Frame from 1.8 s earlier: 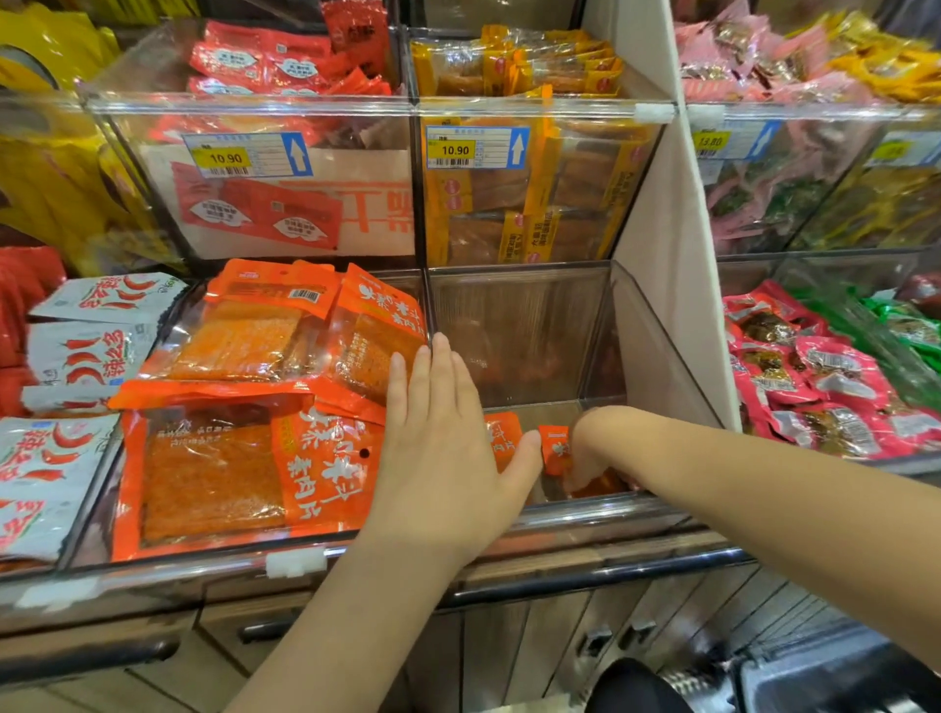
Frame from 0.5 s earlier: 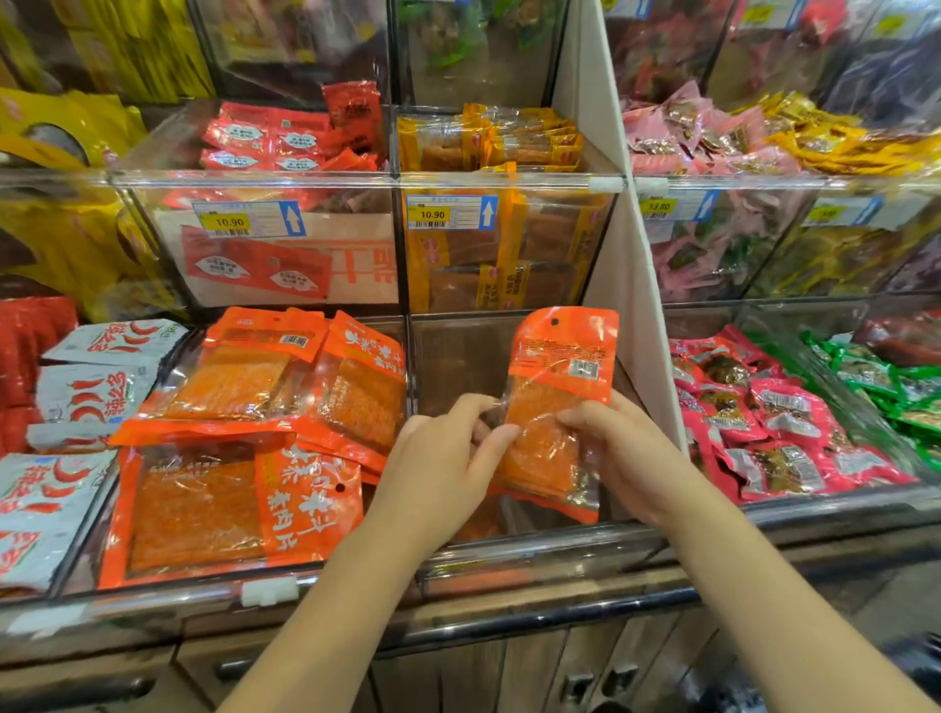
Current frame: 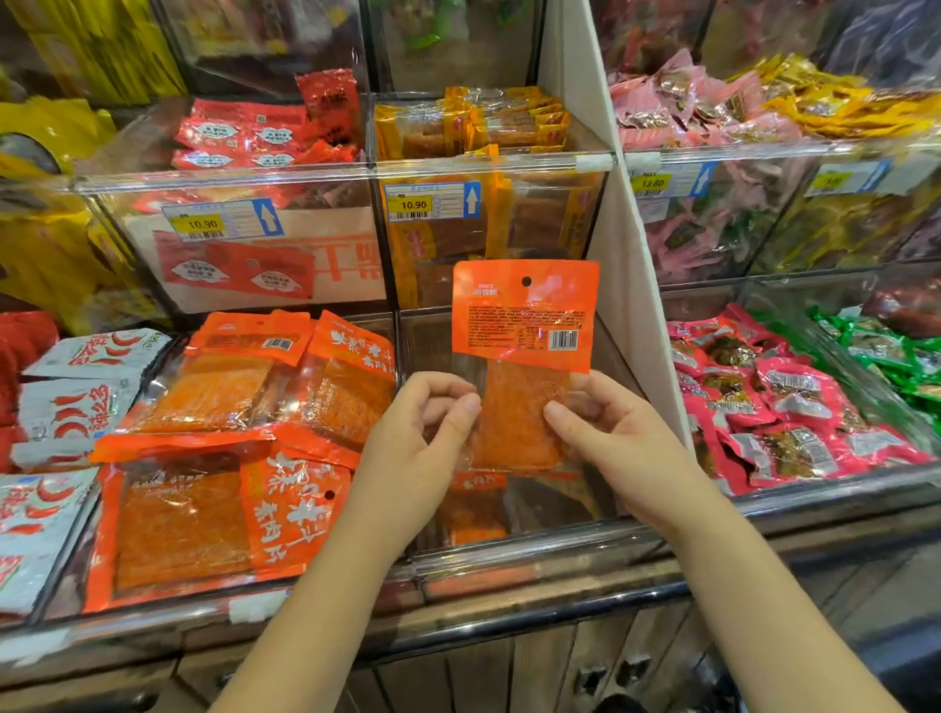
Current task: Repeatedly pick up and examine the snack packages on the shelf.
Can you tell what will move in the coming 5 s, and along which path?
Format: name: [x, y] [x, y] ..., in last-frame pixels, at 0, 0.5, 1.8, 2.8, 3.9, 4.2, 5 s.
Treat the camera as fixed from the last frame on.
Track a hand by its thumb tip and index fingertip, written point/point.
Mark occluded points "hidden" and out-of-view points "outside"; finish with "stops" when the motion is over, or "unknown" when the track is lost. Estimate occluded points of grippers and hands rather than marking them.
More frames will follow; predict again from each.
orange snack packet: [522, 368] [520, 372] [503, 369] [512, 483] [485, 517] stops
orange snack packet: [228, 382] [228, 382] [228, 382] [228, 382] [228, 382] [185, 389] [152, 306]
left hand: [474, 397]/[476, 396] [470, 406]/[461, 371] [459, 399]/[469, 374] [501, 471]/[412, 388] [226, 338]/[213, 334] [235, 384]/[164, 411] [191, 315]/[171, 309]
right hand: [549, 408]/[534, 379] [555, 394]/[538, 380] [553, 410]/[546, 397] [548, 519]/[528, 462] [378, 396]/[401, 356] [362, 411]/[397, 359] [399, 369]/[386, 366]

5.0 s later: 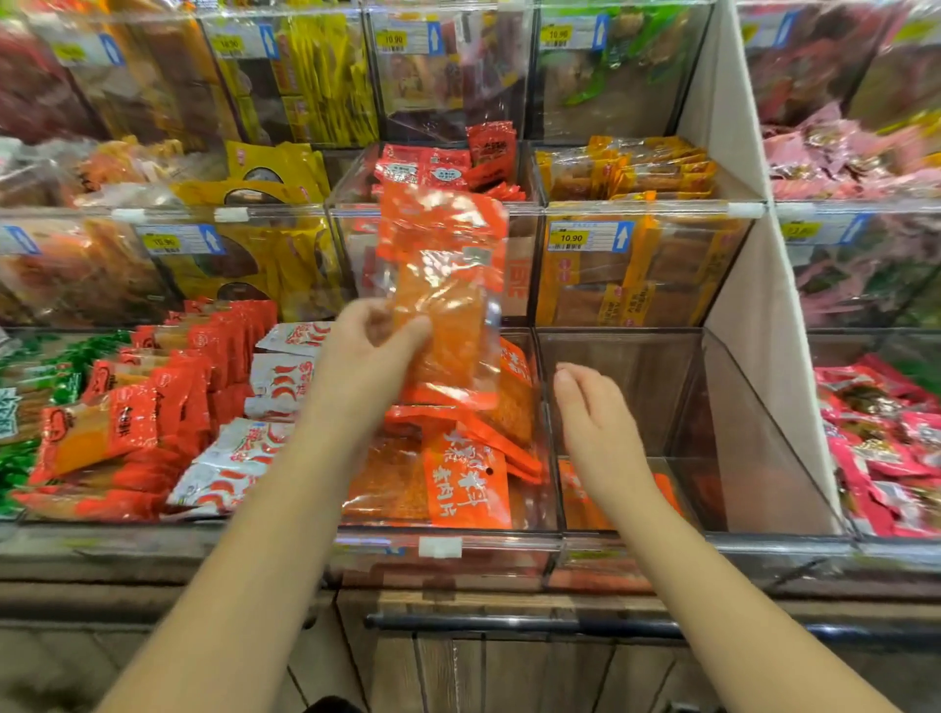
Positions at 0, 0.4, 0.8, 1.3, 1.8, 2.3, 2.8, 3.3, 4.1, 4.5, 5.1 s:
orange snack packet: [441, 301] [583, 364] [584, 372] [593, 384] [619, 364] [576, 375] [589, 374] [598, 369] [654, 414] [663, 493] [634, 495]
left hand: [429, 312]/[409, 306] [562, 397]/[552, 380] [547, 412]/[550, 395] [543, 405]/[551, 394] [549, 418]/[526, 357] [575, 430]/[564, 377] [549, 413]/[554, 387] [542, 413]/[536, 380] [624, 466]/[568, 393] [634, 472]/[560, 384] [611, 459]/[581, 420]
right hand: [561, 373]/[543, 370] [606, 416]/[603, 386] [617, 429]/[609, 423] [628, 425]/[611, 414] [638, 413]/[627, 398] [615, 436]/[599, 410] [624, 429]/[618, 407] [625, 431]/[624, 410] [653, 443]/[653, 378] [659, 512]/[662, 478] [625, 471]/[626, 469]

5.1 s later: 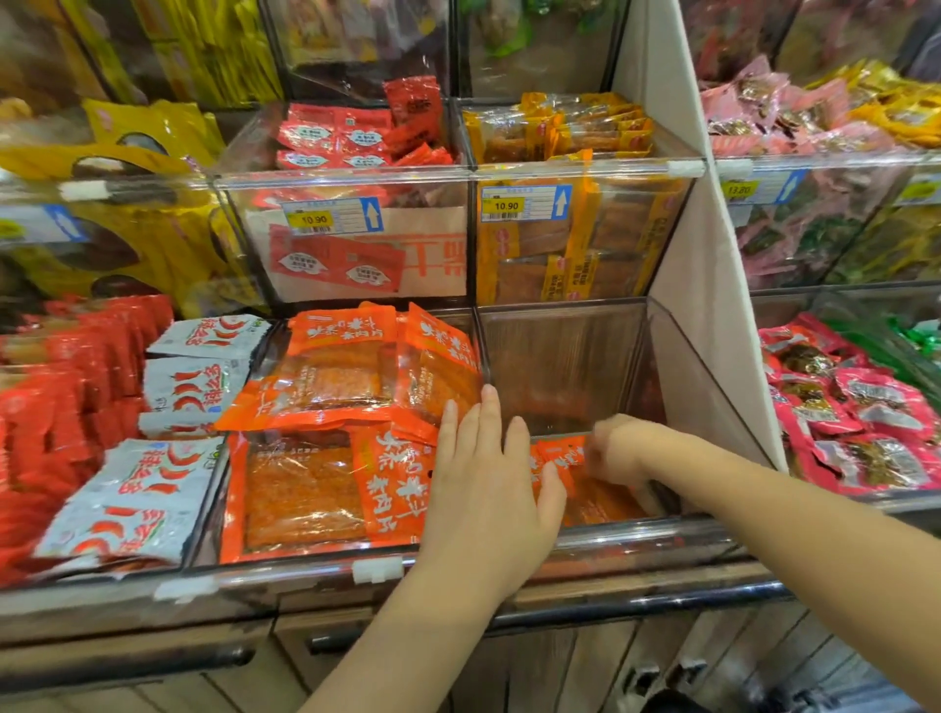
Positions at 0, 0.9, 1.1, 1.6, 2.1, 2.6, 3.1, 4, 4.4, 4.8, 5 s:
orange snack packet: [585, 482] [610, 500] stops
orange snack packet: [438, 375] [440, 369] [428, 318] [515, 366] [517, 373] [519, 373] [539, 349] [514, 347] [512, 348] [511, 355] [512, 355]
left hand: [559, 450]/[526, 407] [423, 351]/[405, 346] [413, 315]/[395, 317] [497, 398]/[478, 365] [481, 401]/[468, 366] [472, 400]/[468, 371] [488, 405]/[463, 353] [484, 403]/[476, 365] [484, 410]/[473, 371] [481, 410]/[467, 368] [476, 406]/[471, 370]
right hand: [576, 451]/[578, 448] [468, 398]/[483, 347] [497, 374]/[494, 354] [540, 393]/[530, 378] [548, 394]/[528, 385] [563, 388]/[529, 382] [566, 388]/[545, 360] [554, 403]/[562, 351] [554, 407]/[559, 361] [559, 408]/[555, 368] [555, 411]/[556, 360]

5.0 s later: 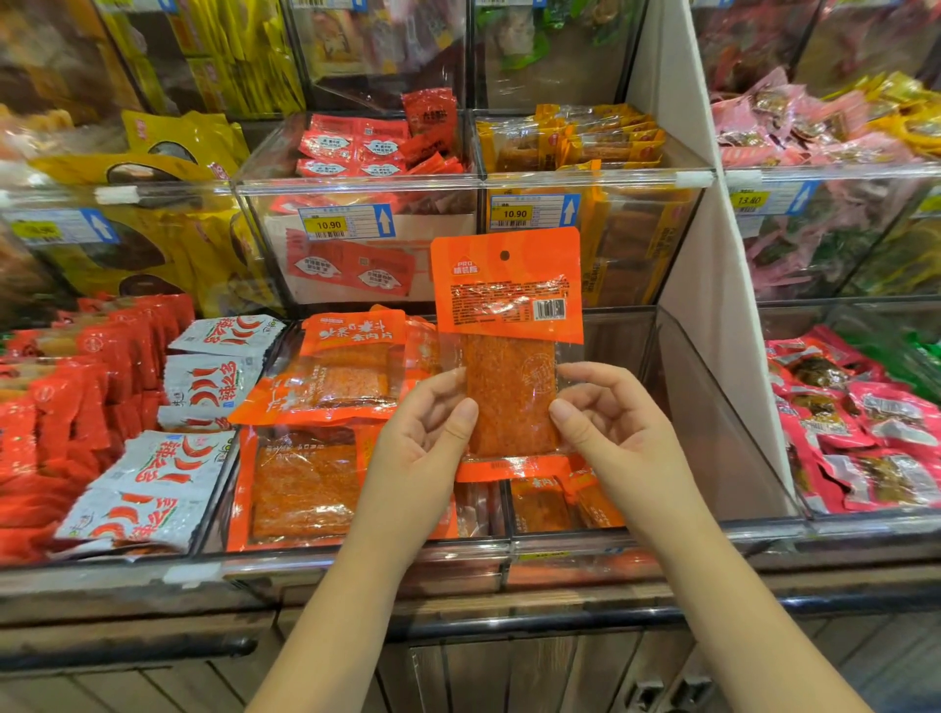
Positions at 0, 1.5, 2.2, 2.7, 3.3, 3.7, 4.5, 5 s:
orange snack packet: [509, 357] [599, 486] [591, 500] stops
orange snack packet: [348, 366] [348, 366] [347, 369] [310, 266] [506, 378] [506, 391] [521, 354] [479, 381]
left hand: [478, 408]/[475, 373] [567, 465]/[529, 413] [370, 368]/[313, 364] [332, 280]/[295, 271] [469, 388]/[475, 374] [467, 396]/[474, 387] [519, 418]/[501, 368] [483, 412]/[484, 370]
right hand: [556, 415]/[559, 366] [600, 491]/[608, 476] [462, 404]/[489, 355] [490, 380]/[483, 370] [545, 408]/[538, 390] [547, 410]/[533, 400] [564, 408]/[528, 385] [541, 422]/[541, 387]

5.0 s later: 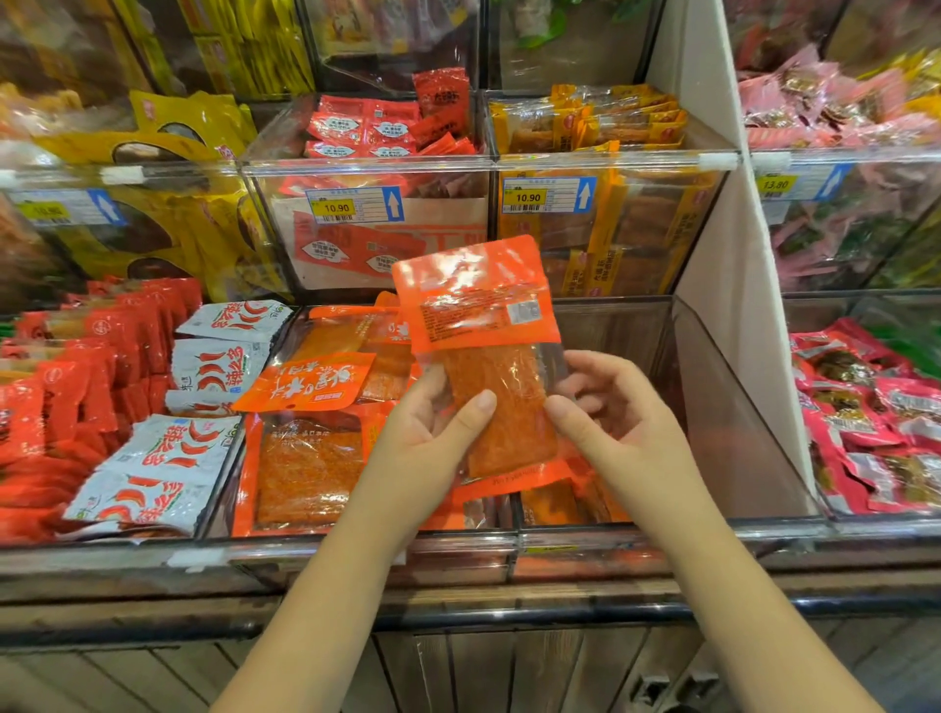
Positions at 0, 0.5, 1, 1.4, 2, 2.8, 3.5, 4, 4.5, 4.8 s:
orange snack packet: [488, 368] [516, 355] [518, 390] [580, 455] [595, 471] [624, 477] [624, 477] hidden hidden hidden
orange snack packet: [430, 357] [430, 357] [430, 357] [430, 357] [430, 357] [443, 374] [422, 305] [498, 386] [495, 399] [501, 392]
left hand: [491, 400]/[493, 358] [484, 397]/[489, 358] [512, 410]/[502, 378] [583, 479]/[508, 377] [597, 497]/[510, 380] [456, 361]/[413, 334] [403, 282]/[384, 279] [473, 397]/[470, 364] [456, 397]/[473, 372] [455, 395]/[469, 363]
right hand: [551, 412]/[552, 376] [561, 411]/[555, 396] [561, 411]/[562, 338] [590, 467]/[581, 430] [574, 513]/[571, 469] [478, 394]/[500, 341] [518, 361]/[514, 343] [542, 405]/[532, 391] [548, 416]/[540, 410] [548, 419]/[531, 400]

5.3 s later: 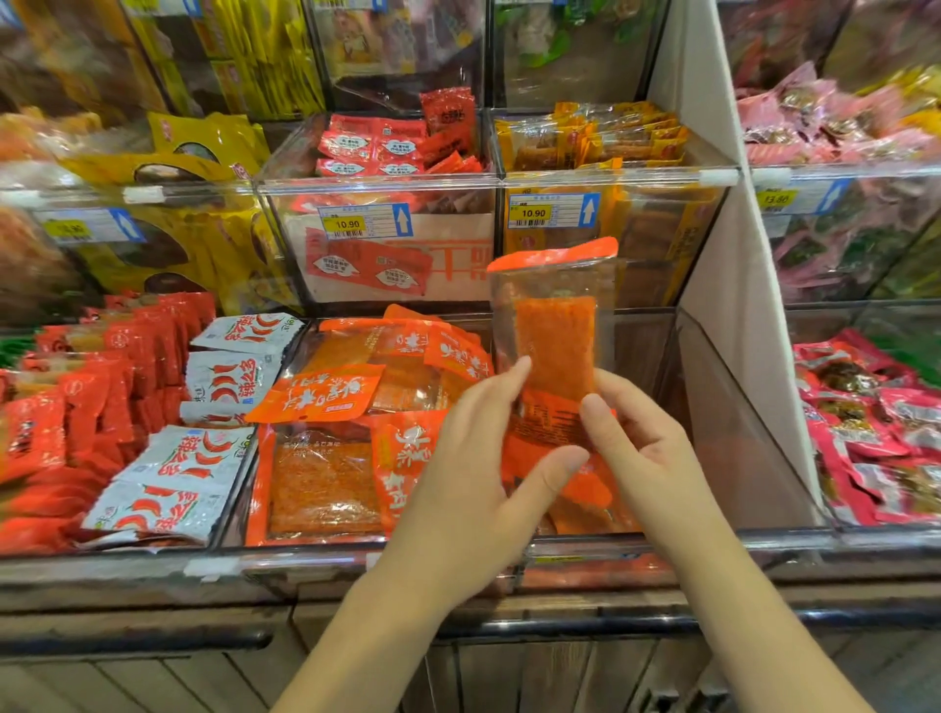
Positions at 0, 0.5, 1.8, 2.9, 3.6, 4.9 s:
orange snack packet: [556, 375] [517, 401] [521, 420] [639, 477] [626, 526] [626, 526]
orange snack packet: [331, 372] [331, 372] [331, 372] [331, 372] [330, 372] [469, 400]
left hand: [577, 446]/[536, 355] [492, 396]/[516, 380] [494, 421]/[487, 394] [614, 491]/[529, 391] [324, 353]/[307, 355] [472, 392]/[444, 358]
right hand: [592, 402]/[561, 371] [566, 415]/[569, 364] [540, 444]/[577, 336] [622, 479]/[627, 451] [488, 390]/[499, 357] [515, 402]/[512, 375]

